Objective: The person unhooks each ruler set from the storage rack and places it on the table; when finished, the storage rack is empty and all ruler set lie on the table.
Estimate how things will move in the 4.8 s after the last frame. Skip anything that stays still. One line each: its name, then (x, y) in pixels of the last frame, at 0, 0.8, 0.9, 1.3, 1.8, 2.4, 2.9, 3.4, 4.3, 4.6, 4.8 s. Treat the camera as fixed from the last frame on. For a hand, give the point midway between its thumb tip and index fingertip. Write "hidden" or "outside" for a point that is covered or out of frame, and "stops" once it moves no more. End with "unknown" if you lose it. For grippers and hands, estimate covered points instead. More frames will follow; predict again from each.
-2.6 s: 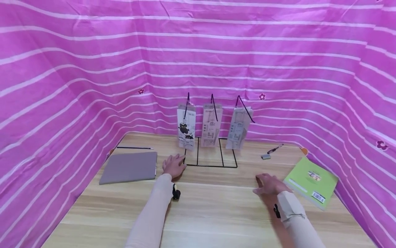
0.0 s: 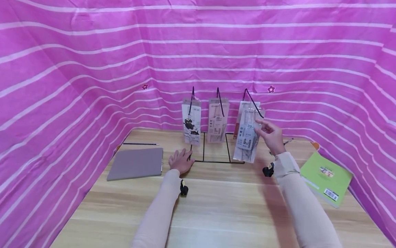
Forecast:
blue-label ruler set: (249, 136) (254, 148) (256, 150) (259, 156) (262, 177) (268, 193) stops
red and white ruler set: (238, 121) (238, 121) (238, 121) (238, 121) (238, 121) (238, 121) (238, 121) (238, 121) (238, 121) (246, 119) (245, 119)
right hand: (255, 124) (261, 137) (263, 138) (267, 143) (266, 163) (268, 180) (268, 182) (265, 159) (254, 116) (251, 113) (250, 114)

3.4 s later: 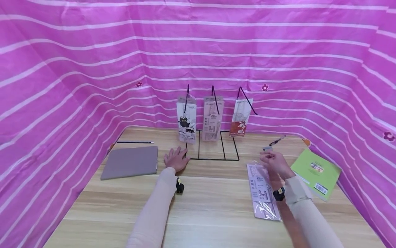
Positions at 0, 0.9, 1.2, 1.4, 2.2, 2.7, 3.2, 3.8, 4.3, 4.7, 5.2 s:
red and white ruler set: (241, 118) (241, 118) (241, 117) (240, 117) (243, 126) (246, 132) (248, 139) (254, 148) (247, 161) (241, 185) (241, 192)
right hand: (259, 156) (248, 115) (246, 111) (245, 112) (247, 118) (250, 122) (252, 128) (259, 136) (250, 146) (242, 168) (242, 177)

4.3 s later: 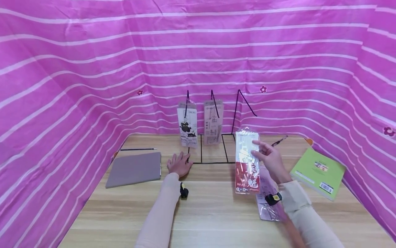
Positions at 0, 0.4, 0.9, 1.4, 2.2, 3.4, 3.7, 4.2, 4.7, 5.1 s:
red and white ruler set: (247, 162) (244, 186) (244, 193) stops
pink ruler set: (213, 125) (213, 125) (213, 125) (213, 125) (212, 124) (211, 129) (212, 133) (214, 141) (216, 148) (218, 152)
right hand: (251, 147) (245, 170) (245, 178) (243, 173) (220, 124) (215, 121) (215, 123) (218, 130) (220, 136) (222, 139)

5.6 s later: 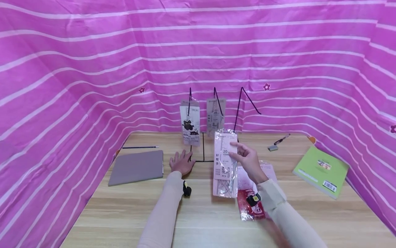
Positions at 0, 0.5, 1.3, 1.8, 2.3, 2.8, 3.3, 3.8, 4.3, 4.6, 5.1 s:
pink ruler set: (225, 165) (222, 190) (224, 194) (225, 195) stops
blue-label ruler set: (215, 116) (215, 116) (215, 116) (215, 116) (215, 116) (215, 116) (213, 118) (217, 126) (218, 133) (219, 138) (221, 144)
right hand: (228, 149) (222, 173) (223, 179) (223, 180) (229, 144) (223, 120) (217, 113) (220, 115) (221, 121) (222, 126) (225, 132)

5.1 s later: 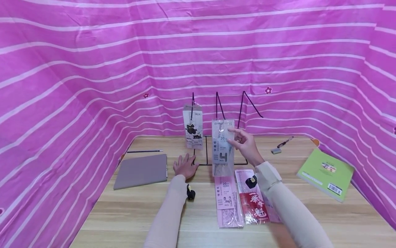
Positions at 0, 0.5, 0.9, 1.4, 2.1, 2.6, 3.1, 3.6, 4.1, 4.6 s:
blue-label ruler set: (223, 147) (226, 154) (221, 170) (212, 197) (205, 200) stops
right hand: (228, 135) (230, 140) (225, 154) (213, 180) (205, 185) (228, 161) (242, 159) stops

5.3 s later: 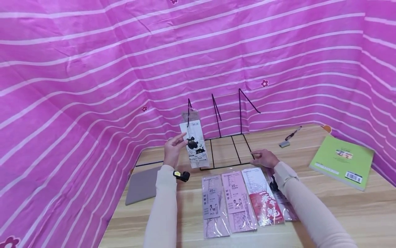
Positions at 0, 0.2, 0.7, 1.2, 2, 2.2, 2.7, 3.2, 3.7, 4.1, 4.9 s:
white cat-print ruler set: (195, 144) (194, 147) (192, 152) (191, 163) (189, 203) (189, 205) (187, 208) stops
grey-blue ruler set: (191, 116) (191, 116) (191, 116) (191, 116) (191, 116) (191, 116) (191, 116) (191, 116) (177, 129) (179, 129) (175, 137)
left hand: (184, 137) (183, 139) (181, 144) (180, 153) (181, 189) (181, 192) (178, 185) (180, 146) (183, 127) (185, 128) (184, 132)

